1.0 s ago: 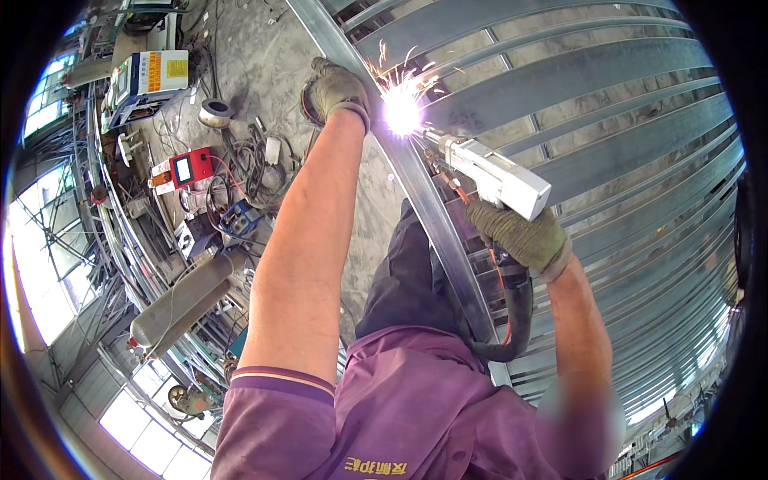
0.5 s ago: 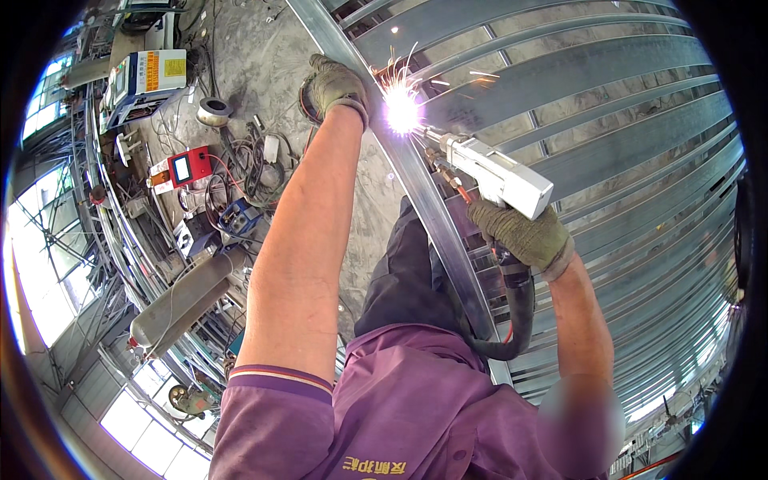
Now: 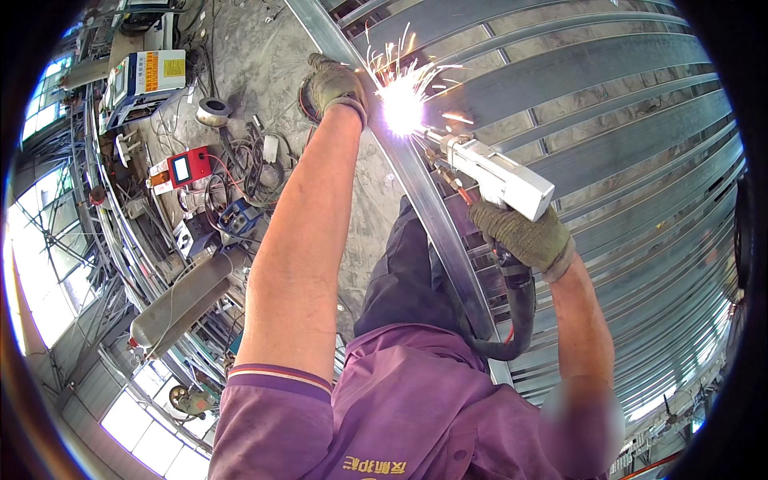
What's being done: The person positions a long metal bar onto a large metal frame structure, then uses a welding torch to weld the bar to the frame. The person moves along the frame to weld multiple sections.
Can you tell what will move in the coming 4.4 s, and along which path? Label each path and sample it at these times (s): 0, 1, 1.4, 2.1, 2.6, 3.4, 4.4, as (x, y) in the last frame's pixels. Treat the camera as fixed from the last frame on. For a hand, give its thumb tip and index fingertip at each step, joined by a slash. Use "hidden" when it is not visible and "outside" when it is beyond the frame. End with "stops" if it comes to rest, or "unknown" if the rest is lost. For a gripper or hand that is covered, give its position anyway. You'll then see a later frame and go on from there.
white handheld welding torch: (498, 176) (500, 183) (503, 186) (503, 190) (506, 195) (503, 200) (508, 209)
left hand: (338, 67)/(319, 64) (343, 74)/(319, 59) (333, 50)/(331, 69) (322, 53)/(329, 70) (349, 78)/(313, 53) (335, 68)/(308, 57) (336, 67)/(310, 53)
right hand: (476, 213)/(474, 193) (477, 219)/(475, 199) (479, 220)/(478, 203) (480, 224)/(479, 208) (481, 228)/(483, 210) (482, 234)/(483, 218) (483, 245)/(485, 211)

